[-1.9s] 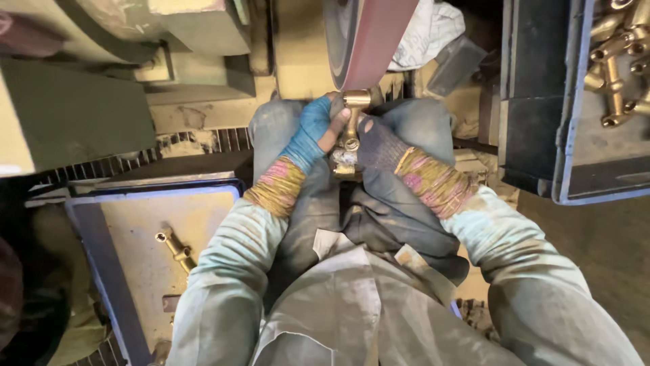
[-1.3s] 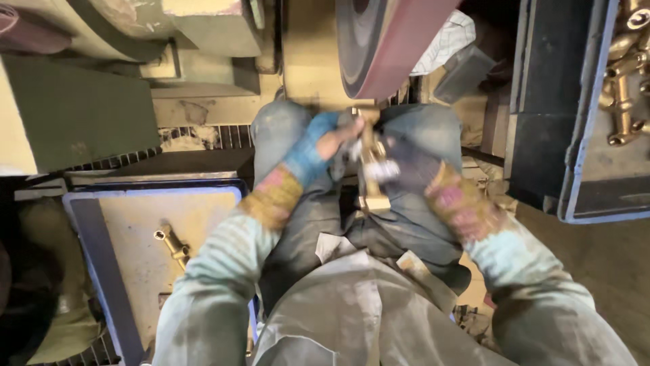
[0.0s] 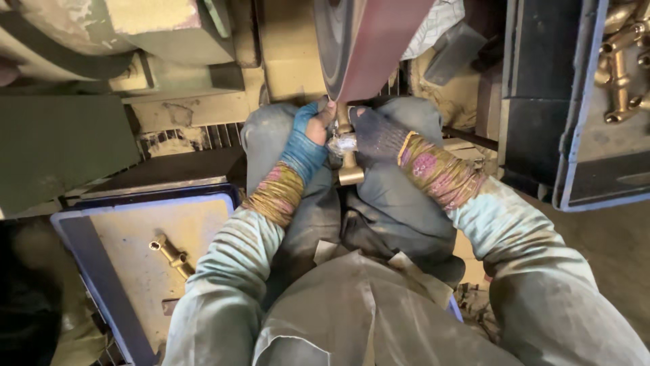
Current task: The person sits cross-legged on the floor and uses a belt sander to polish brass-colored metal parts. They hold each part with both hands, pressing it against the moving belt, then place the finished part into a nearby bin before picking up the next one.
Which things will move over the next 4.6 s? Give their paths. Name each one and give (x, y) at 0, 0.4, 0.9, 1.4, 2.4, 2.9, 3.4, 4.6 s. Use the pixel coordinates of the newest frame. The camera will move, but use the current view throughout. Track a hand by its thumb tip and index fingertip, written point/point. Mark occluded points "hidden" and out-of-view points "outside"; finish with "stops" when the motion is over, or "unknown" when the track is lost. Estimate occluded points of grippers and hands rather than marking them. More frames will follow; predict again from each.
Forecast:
brass pipe fitting with T-shaped ends: (346, 140) (348, 125) (344, 148) (348, 138) (377, 184) (380, 78) hidden (394, 143)
left hand: (332, 104)/(341, 109) (333, 95)/(341, 95) (337, 123)/(338, 108) (337, 103)/(334, 109) (318, 207)/(317, 170) (353, 126)/(348, 126) (354, 100)/(351, 108) (340, 145)/(347, 149)
right hand: (326, 138)/(324, 128) (334, 133)/(334, 121) (327, 161)/(328, 145) (333, 143)/(333, 127) (398, 175)/(384, 155) (369, 94)/(383, 73) (345, 50)/(362, 37) (400, 150)/(402, 126)

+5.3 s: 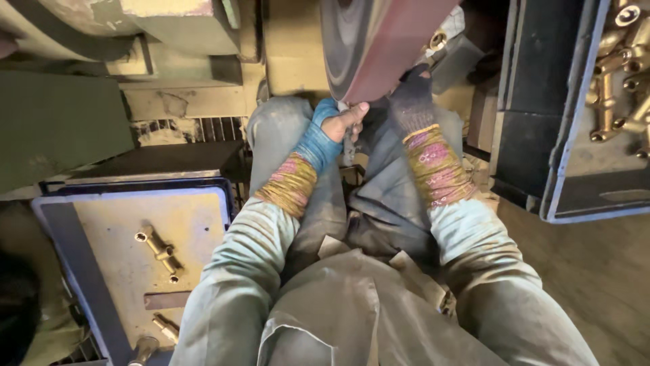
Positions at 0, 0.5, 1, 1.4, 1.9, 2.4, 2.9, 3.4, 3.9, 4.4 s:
brass pipe fitting with T-shaped ends: (406, 69) (404, 82) (396, 97) (370, 245) (414, 176) (394, 76) (407, 63) (398, 96) (410, 170) (395, 79)
left hand: (365, 107)/(359, 112) (363, 106)/(359, 110) (364, 105)/(361, 111) (344, 195)/(340, 165) (354, 185)/(359, 168) (366, 115)/(358, 120) (365, 105)/(359, 105) (363, 110)/(359, 107) (357, 164)/(355, 159) (369, 124)/(359, 125)
right hand: (376, 57)/(392, 38) (381, 97)/(397, 78) (376, 121)/(389, 102) (374, 190)/(383, 164) (411, 173)/(425, 150) (384, 81)/(397, 60) (375, 76)/(387, 53) (380, 116)/(390, 97) (390, 171)/(407, 147) (383, 84)/(400, 72)

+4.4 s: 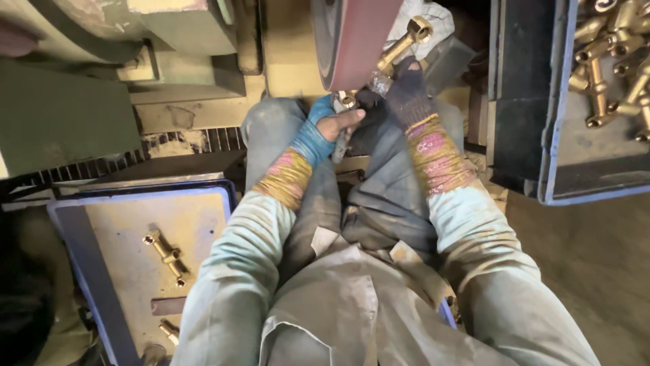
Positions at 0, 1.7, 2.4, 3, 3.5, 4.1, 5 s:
brass pipe fitting with T-shaped ends: (385, 63) (268, 167) (223, 209) (193, 236) stops
brass pipe fitting with T-shaped ends: hidden hidden (605, 74) (597, 97) (365, 194) (345, 149) (349, 134)
left hand: (364, 113)/(354, 115) (252, 161)/(265, 140) (216, 193)/(217, 193) (263, 162)/(259, 143) (364, 183)/(363, 150) (340, 122)/(340, 111) (346, 112)/(343, 100)
right hand: (376, 75)/(393, 63) (398, 189)/(423, 169) (585, 94)/(589, 99) (576, 124)/(610, 88) (356, 216)/(360, 175) (336, 156)/(335, 124) (333, 144)/(335, 120)

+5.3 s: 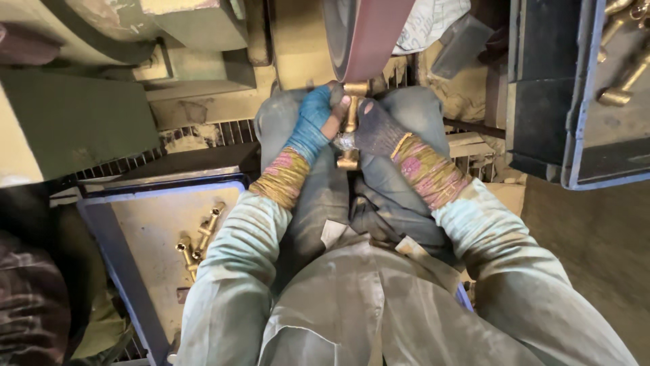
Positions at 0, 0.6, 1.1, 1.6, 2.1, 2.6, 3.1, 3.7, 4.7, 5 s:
brass pipe fitting with T-shaped ends: (351, 127) (353, 106) (351, 133) (350, 135) (346, 107) (360, 156) (364, 163) (351, 122) (351, 132) (353, 132)
left hand: (348, 99)/(344, 93) (343, 86)/(352, 86) (346, 100)/(349, 95) (343, 105)/(340, 93) (334, 83)/(343, 84) (344, 143)/(348, 114) (344, 152)/(336, 120) (338, 89)/(346, 93) (345, 105)/(344, 88) (348, 96)/(346, 88)
right hand: (333, 133)/(334, 112) (354, 124)/(342, 98) (344, 146)/(348, 122) (339, 150)/(338, 128) (344, 124)/(338, 104) (375, 137)/(382, 100) (380, 147)/(389, 143) (342, 136)/(338, 123) (343, 148)/(340, 130) (342, 143)/(341, 130)

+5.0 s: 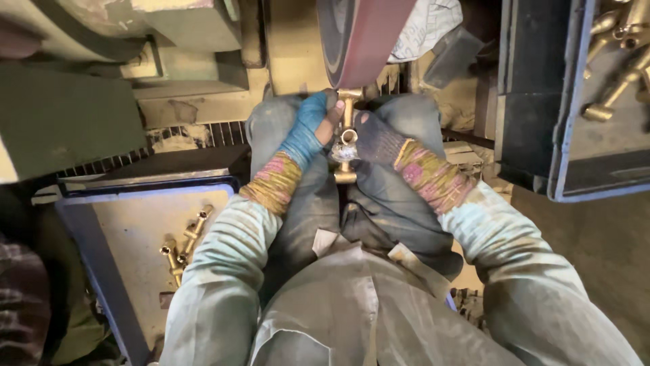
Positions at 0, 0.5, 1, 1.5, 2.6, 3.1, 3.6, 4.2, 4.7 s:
brass pipe fitting with T-shaped ends: (347, 137) (345, 115) (355, 173) (350, 210) (340, 132) (341, 115) (339, 135) (340, 122) (344, 142)
left hand: (342, 101)/(341, 93) (338, 100)/(345, 95) (298, 157)/(306, 146) (345, 194)/(338, 162) (333, 98)/(335, 93) (333, 105)/(337, 98) (331, 115)/(332, 100) (328, 98)/(335, 103) (333, 117)/(334, 103)
right hand: (335, 148)/(335, 134) (346, 137)/(333, 125) (389, 164)/(370, 148) (388, 198)/(373, 169) (330, 142)/(324, 123) (341, 137)/(331, 116) (338, 155)/(332, 138) (328, 137)/(329, 122) (337, 161)/(333, 143)

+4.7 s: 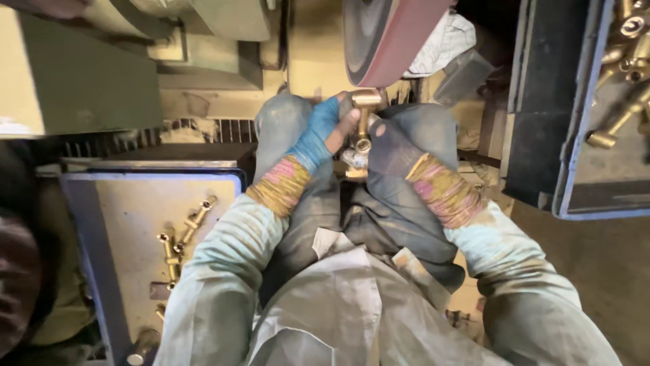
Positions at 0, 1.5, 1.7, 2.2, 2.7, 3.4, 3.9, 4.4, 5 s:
brass pipe fitting with T-shaped ends: (363, 139) (377, 166) (365, 140) (359, 124) (369, 115) (363, 139) (368, 117) (367, 146) (418, 138)
left hand: (356, 113)/(357, 99) (355, 158)/(352, 120) (361, 116)/(365, 97) (353, 86)/(358, 90) (357, 81)/(365, 87) (362, 110)/(364, 98) (353, 99)/(356, 94) (367, 117)/(369, 103) (361, 161)/(361, 133)
right hand: (354, 156)/(352, 138) (399, 151)/(395, 141) (379, 128)/(375, 125) (364, 126)/(366, 124) (370, 116)/(370, 112) (359, 128)/(358, 121) (359, 123)/(355, 116) (377, 138)/(381, 121) (413, 149)/(422, 127)

